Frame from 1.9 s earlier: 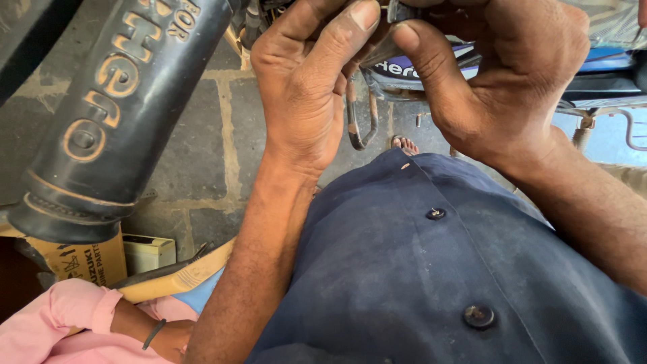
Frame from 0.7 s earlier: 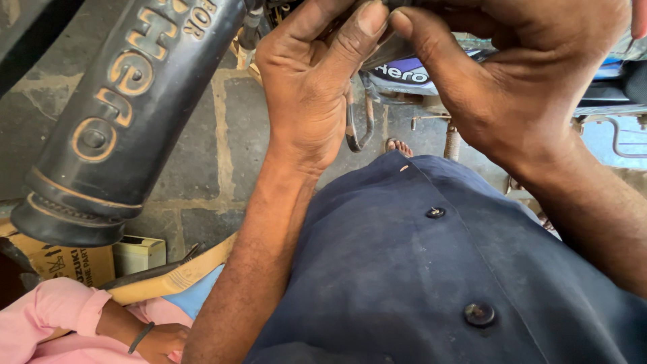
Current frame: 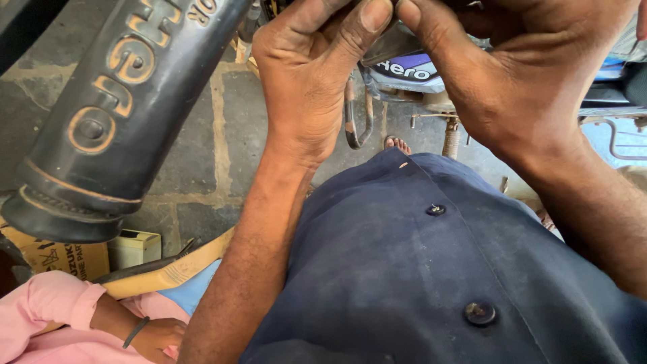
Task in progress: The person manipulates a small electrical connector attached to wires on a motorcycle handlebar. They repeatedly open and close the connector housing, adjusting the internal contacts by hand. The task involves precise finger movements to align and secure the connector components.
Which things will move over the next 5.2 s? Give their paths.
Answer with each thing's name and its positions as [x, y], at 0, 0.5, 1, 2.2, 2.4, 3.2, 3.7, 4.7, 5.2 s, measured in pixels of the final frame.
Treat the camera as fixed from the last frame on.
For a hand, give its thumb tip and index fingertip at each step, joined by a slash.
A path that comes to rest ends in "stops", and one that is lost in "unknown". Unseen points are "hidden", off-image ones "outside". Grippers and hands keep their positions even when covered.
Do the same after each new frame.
small electrical connector with wires: [394, 14] [395, 16] [399, 5] [391, 19] [389, 21] outside [379, 1] [380, 5] [376, 7]
left hand: [372, 19]/outside [370, 15]/outside [375, 16]/outside [368, 10]/[375, 8] [369, 7]/[376, 17] [369, 9]/outside [367, 19]/outside [363, 26]/[365, 13] [361, 28]/[361, 11]

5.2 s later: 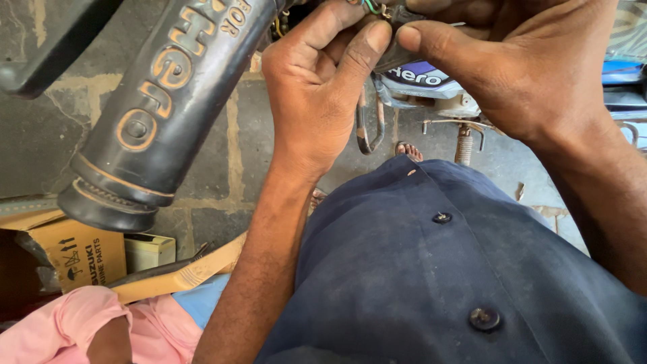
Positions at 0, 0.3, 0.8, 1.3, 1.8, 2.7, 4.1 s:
small electrical connector with wires: [394, 15] [395, 14] [392, 19] [386, 25] [386, 30] [386, 27] [389, 23]
left hand: [380, 35]/[380, 19] [381, 34]/[380, 22] [381, 36]/[380, 25] [374, 39]/[376, 29] [370, 46]/[372, 38] [370, 41]/[372, 33] [372, 43]/[374, 22]
right hand: [425, 33]/[425, 16] [419, 33]/[422, 10] [405, 29]/outside [400, 38]/[411, 8] [399, 46]/[410, 17] [410, 51]/[415, 24] unknown

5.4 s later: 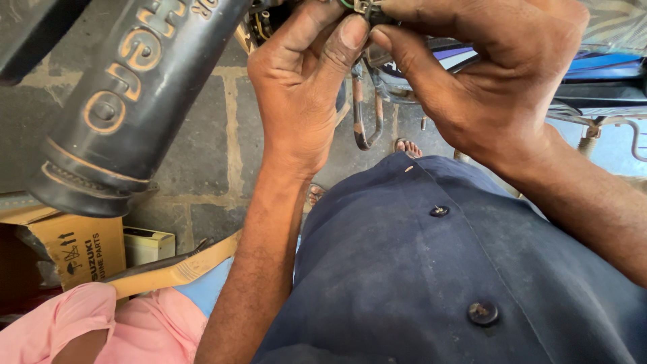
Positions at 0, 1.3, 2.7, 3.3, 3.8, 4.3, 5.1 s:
small electrical connector with wires: [369, 10] [370, 23] [382, 11] [377, 22] [376, 24] [378, 22] [374, 7]
left hand: [358, 32]/[359, 12] [342, 28]/[356, 24] [360, 23]/[374, 10] [355, 20]/[373, 38] [358, 21]/[371, 33] [360, 17]/[371, 32] [357, 19]/[366, 10]

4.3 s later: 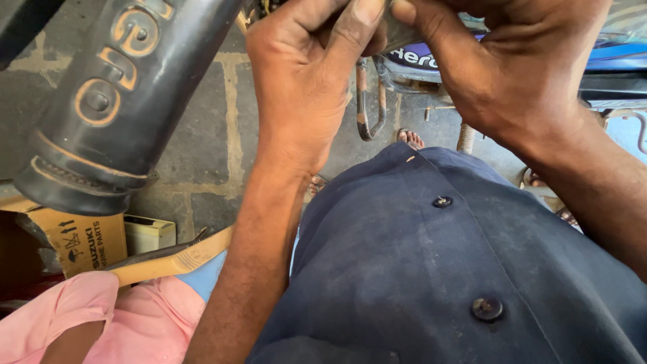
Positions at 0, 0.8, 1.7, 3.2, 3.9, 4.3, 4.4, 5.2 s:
small electrical connector with wires: [388, 6] outside [388, 3] outside [373, 4] [375, 2] [375, 1] outside
left hand: [370, 1]/[381, 18] [367, 4]/outside [367, 11]/outside [380, 11]/[383, 16] [357, 20]/outside [356, 20]/[356, 7] [356, 22]/[356, 4] [350, 13]/[361, 18]
right hand: [418, 9]/[414, 22] outside [415, 40]/[412, 42] [411, 22]/[414, 17] [404, 37]/[402, 27] [401, 32]/[404, 33] [400, 28]/[405, 33] [387, 15]/[389, 30]

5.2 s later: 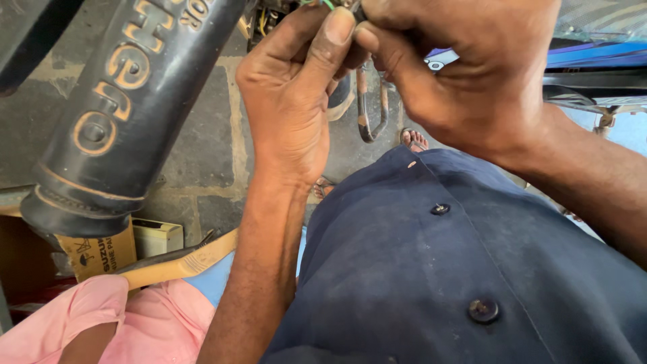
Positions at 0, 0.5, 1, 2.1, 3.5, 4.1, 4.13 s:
small electrical connector with wires: [355, 9] [356, 14] [355, 10] [369, 20] [372, 23] stops
left hand: [340, 24]/[352, 27] [343, 27]/[352, 24] [328, 15]/[346, 7] [352, 25]/[364, 28] [345, 31]/[361, 21] [346, 28]/[359, 13] [346, 28]/[359, 13]
right hand: [376, 25]/[379, 39] [373, 32]/[375, 27] [398, 37]/[380, 27] [411, 31]/[398, 34] [405, 58]/[396, 51] [413, 56]/[405, 46] [413, 56]/[405, 45]

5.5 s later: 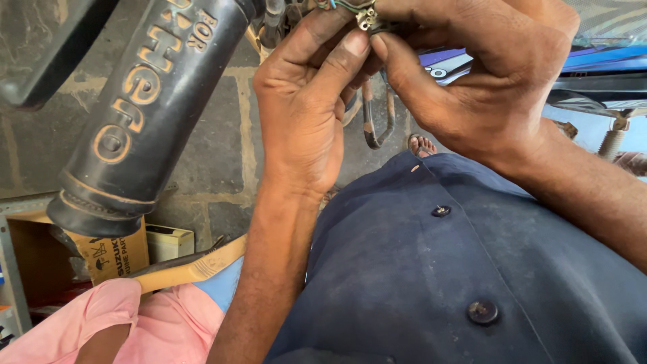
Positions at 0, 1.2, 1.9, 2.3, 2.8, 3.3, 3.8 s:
small electrical connector with wires: [370, 19] [377, 19] [375, 30] [376, 30] [386, 19] [378, 25] [381, 23]
left hand: [358, 38]/[362, 22] [361, 34]/[369, 21] [365, 43]/[372, 24] [367, 42]/[373, 12] [372, 37]/[379, 6] [367, 39]/[372, 7] [370, 37]/[372, 6]
right hand: [407, 51]/[405, 35] [406, 44]/[408, 27] [393, 44]/[395, 18] [387, 44]/[394, 9] [397, 32]/[414, 4] [396, 43]/[406, 28] [398, 45]/[410, 28]

